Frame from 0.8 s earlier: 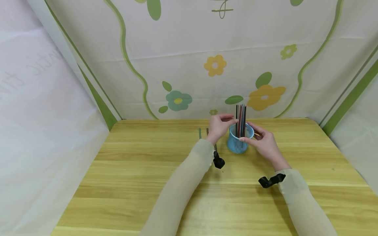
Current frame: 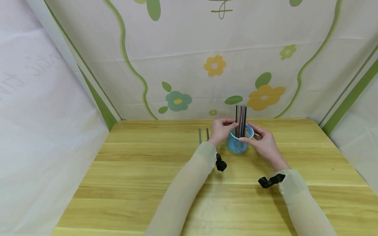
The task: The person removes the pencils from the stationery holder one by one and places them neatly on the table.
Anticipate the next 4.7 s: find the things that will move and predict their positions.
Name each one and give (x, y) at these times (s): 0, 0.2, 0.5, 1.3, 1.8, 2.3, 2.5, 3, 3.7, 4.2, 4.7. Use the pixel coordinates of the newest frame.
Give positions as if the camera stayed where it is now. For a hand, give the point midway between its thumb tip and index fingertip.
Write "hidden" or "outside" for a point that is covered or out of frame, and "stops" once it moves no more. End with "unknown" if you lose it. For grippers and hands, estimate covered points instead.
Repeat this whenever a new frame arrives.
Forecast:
black pencil: (236, 125) (236, 125) (235, 125) (235, 120) (233, 115) (232, 108) (229, 107) (216, 107) (199, 111) (192, 117) (190, 125)
left hand: (239, 122) (238, 122) (238, 122) (237, 115) (234, 110) (232, 103) (230, 102) (217, 102) (199, 105) (192, 111) (190, 119)

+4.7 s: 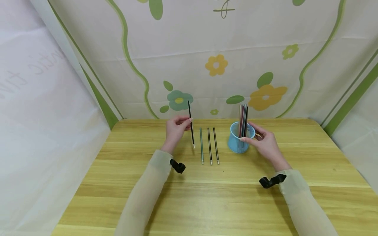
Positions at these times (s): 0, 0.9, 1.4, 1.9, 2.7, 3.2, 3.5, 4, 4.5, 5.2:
black pencil: (191, 124) (191, 140) (192, 143) stops
left hand: (191, 118) (192, 133) (193, 136) (194, 138) (195, 139) (194, 138) (193, 132) (198, 122) (213, 120) (227, 127)

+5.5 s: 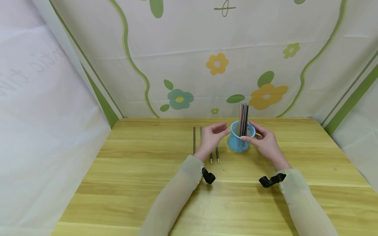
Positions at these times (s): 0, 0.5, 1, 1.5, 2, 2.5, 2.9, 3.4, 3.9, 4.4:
yellow pencil: hidden hidden hidden hidden hidden hidden (241, 123) (236, 121) (234, 114) (230, 108)
left hand: (230, 127) (235, 122) (241, 115) (241, 115) (242, 118) (244, 121) (243, 120) (239, 116) (235, 108) (231, 101)

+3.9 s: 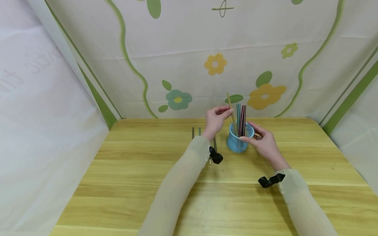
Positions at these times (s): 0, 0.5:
yellow pencil: (232, 115) (229, 108)
left hand: (233, 108) (229, 102)

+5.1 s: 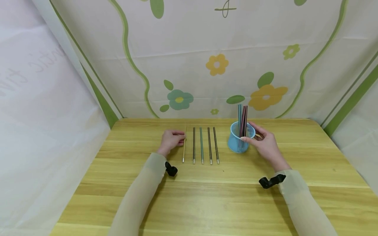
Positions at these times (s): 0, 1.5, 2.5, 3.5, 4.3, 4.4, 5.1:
left hand: (185, 135) (187, 137) (179, 126) (190, 119) (209, 123) (212, 124) (225, 129)

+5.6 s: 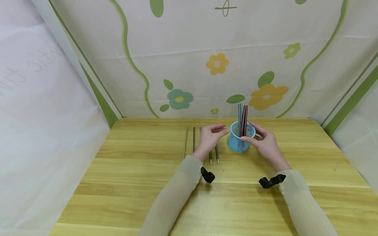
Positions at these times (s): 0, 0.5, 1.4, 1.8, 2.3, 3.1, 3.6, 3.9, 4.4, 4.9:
blue pencil: (241, 123) (241, 123) (241, 123) (241, 123) (242, 124) (237, 124) (236, 123) (234, 115) (228, 109) (221, 106)
left hand: (228, 128) (235, 116) (239, 116) (242, 120) (245, 121) (239, 119) (238, 116) (235, 109) (229, 102) (221, 101)

